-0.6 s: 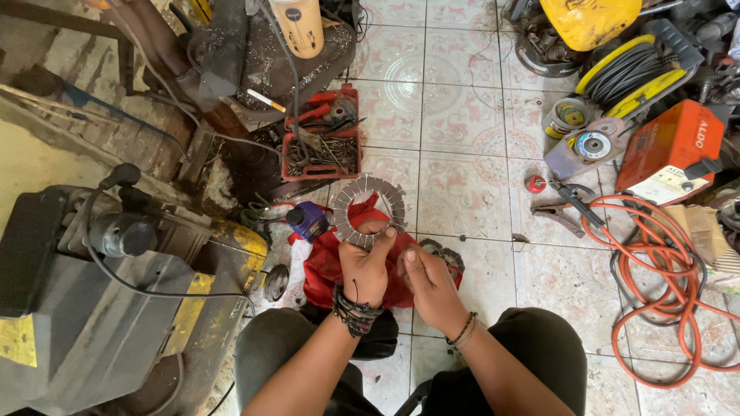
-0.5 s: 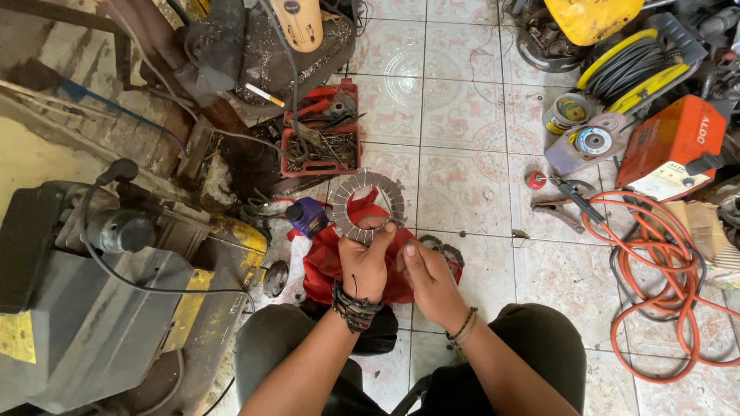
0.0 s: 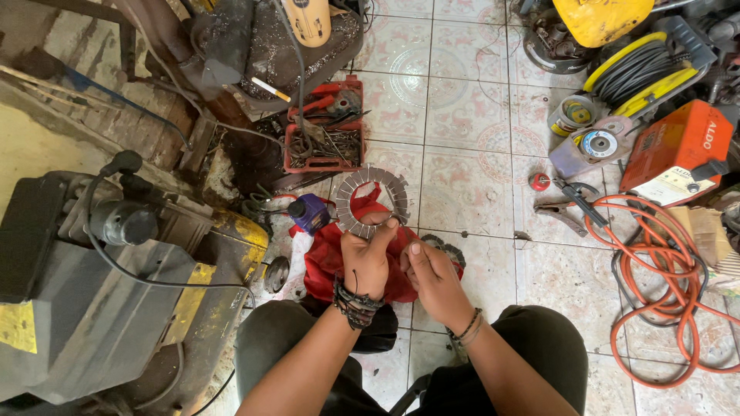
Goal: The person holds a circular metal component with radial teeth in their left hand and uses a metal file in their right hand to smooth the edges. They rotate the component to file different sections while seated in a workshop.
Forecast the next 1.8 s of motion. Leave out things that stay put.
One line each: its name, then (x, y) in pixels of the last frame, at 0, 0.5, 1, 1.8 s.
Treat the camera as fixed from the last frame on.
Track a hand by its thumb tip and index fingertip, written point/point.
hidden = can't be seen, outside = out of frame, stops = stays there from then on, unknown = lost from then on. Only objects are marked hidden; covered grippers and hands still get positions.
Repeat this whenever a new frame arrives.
metal file: (394, 214) (397, 213) (393, 212) (409, 210)
right hand: (417, 242)/(404, 270) (419, 239)/(404, 268) (416, 240)/(402, 269) (425, 251)/(421, 218)

